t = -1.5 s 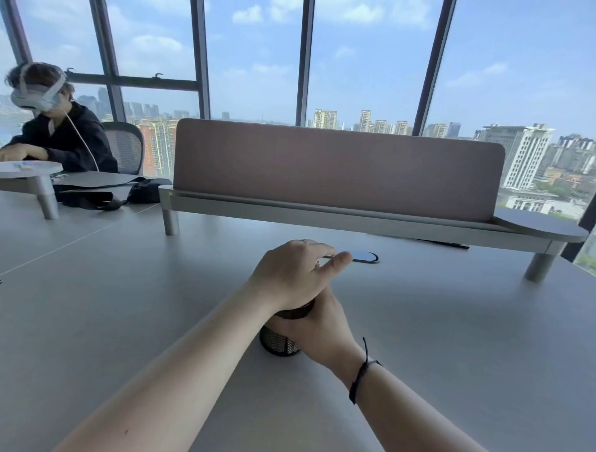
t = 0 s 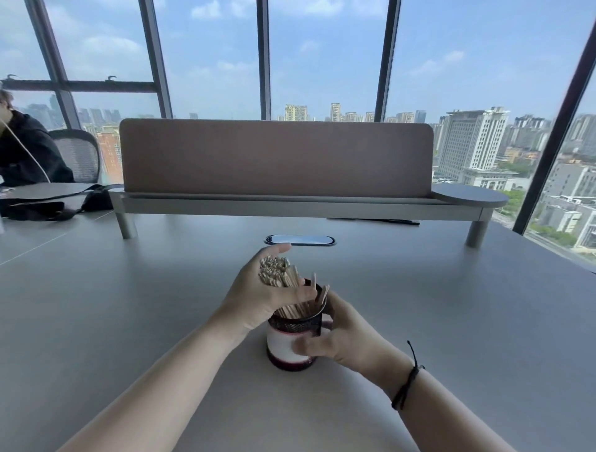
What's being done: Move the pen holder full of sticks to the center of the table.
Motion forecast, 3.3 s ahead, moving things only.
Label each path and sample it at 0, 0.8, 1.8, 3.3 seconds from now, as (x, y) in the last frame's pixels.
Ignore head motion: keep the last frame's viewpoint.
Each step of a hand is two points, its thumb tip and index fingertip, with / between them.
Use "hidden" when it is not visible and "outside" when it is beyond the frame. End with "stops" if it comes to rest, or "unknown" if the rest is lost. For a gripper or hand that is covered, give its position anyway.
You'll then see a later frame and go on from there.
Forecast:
black mesh pen holder: (294, 336) (301, 341) (272, 286) (258, 236)
bunch of wooden sticks: (290, 290) (302, 291) (272, 251) (258, 211)
left hand: (318, 296)/(294, 247) (339, 265)/(322, 246) (266, 305)/(261, 275) (255, 251)/(242, 224)
right hand: (296, 349)/(293, 296) (292, 345)/(294, 302) (254, 299)/(281, 270) (245, 245)/(278, 228)

